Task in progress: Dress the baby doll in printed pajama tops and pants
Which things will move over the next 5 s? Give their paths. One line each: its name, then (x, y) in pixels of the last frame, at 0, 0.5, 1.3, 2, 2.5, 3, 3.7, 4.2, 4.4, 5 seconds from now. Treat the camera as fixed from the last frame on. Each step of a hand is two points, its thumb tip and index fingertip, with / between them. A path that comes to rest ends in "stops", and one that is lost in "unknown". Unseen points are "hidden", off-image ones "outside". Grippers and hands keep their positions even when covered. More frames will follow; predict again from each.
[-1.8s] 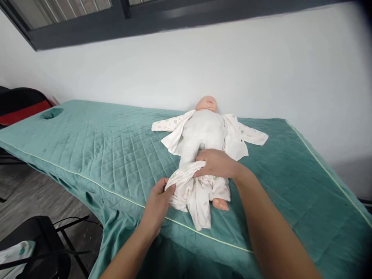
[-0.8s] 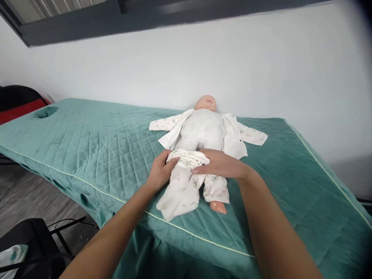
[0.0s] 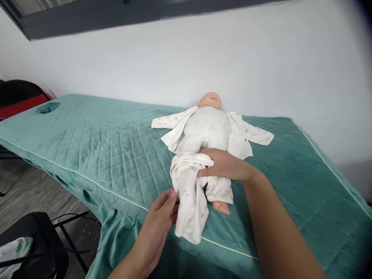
white printed pajama pants: (196, 186) (197, 179) (200, 170) (199, 168) (198, 170) (203, 171) (203, 171) (203, 171) (203, 171) (203, 177)
white printed pajama top: (237, 134) (237, 134) (237, 134) (237, 134) (237, 134) (236, 131) (234, 131) (237, 132) (234, 128) (225, 118)
left hand: (176, 190)/(181, 190) (179, 162)/(180, 169) (179, 143)/(180, 145) (177, 142)/(178, 144) (178, 143)/(179, 142) (175, 124)/(175, 124) (185, 124)/(181, 132) (171, 120)/(167, 125) (167, 121)/(163, 127) (193, 147)/(194, 147)
right hand: (195, 173)/(197, 164) (198, 166)/(193, 157) (201, 148)/(198, 147) (198, 156)/(197, 154) (197, 155)/(202, 153) (239, 132)/(241, 130) (242, 143)/(250, 144) (266, 149)/(267, 144) (266, 142)/(267, 140) (210, 151)/(216, 154)

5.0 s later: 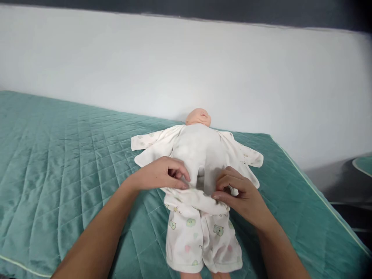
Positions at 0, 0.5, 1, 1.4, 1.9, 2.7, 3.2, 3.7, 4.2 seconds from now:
white printed pajama pants: (202, 225) (202, 230) (201, 223) (201, 218) (197, 204) (198, 203) (195, 201) (198, 201) (199, 203)
left hand: (189, 190)/(189, 185) (191, 211)/(193, 208) (192, 206)/(183, 198) (185, 179)/(179, 176) (177, 153)/(175, 150) (186, 154)/(182, 152) (174, 142)/(172, 144) (179, 150)/(175, 156) (177, 158)/(175, 156)
right hand: (211, 193)/(219, 197) (207, 212)/(215, 205) (208, 191)/(212, 190) (213, 187)/(218, 187) (224, 171)/(227, 167) (214, 151)/(213, 146) (216, 154)/(218, 149) (221, 154)/(223, 150) (225, 174)/(223, 170)

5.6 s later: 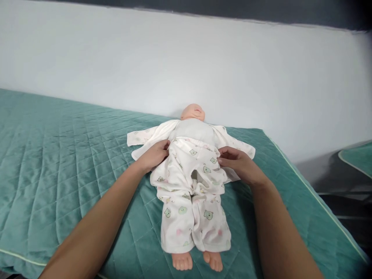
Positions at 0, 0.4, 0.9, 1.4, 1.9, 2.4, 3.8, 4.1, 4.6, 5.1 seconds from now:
white printed pajama pants: (192, 191) (192, 192) (191, 192) (192, 192) (193, 188) (194, 188) (190, 192) (190, 192) (191, 187) (189, 184)
right hand: (217, 158)/(218, 157) (215, 155)/(218, 157) (215, 168)/(216, 172) (214, 159)/(217, 161) (212, 159)/(210, 152) (216, 156)/(212, 150) (208, 153)/(214, 154) (209, 146)/(213, 149) (204, 136)/(207, 141) (207, 136)/(208, 142)

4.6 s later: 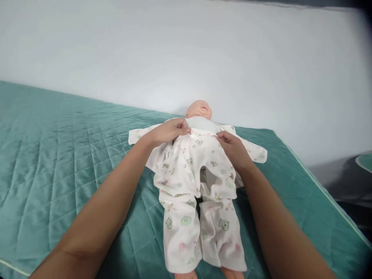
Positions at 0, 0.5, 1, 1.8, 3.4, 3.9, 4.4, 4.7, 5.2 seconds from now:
left hand: (191, 130)/(181, 132) (192, 125)/(187, 131) (188, 126)/(184, 132) (176, 142)/(176, 141) (176, 144)/(175, 143) (181, 149)/(185, 145) (185, 138)/(186, 135) (185, 137)/(188, 135) unknown
right hand: (213, 136)/(215, 142) (216, 136)/(217, 143) (214, 134)/(218, 138) (222, 153)/(224, 162) (217, 158)/(221, 155) (219, 160)/(215, 158) (217, 157)/(215, 153) (218, 150)/(212, 147) (215, 155)/(211, 150)

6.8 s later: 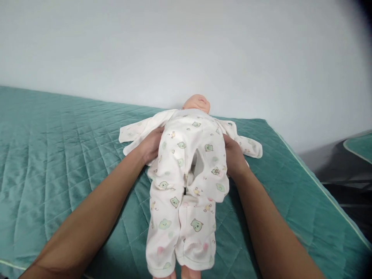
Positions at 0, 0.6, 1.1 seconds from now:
left hand: (179, 129)/(180, 131) (177, 136)/(182, 128) (178, 128)/(184, 129)

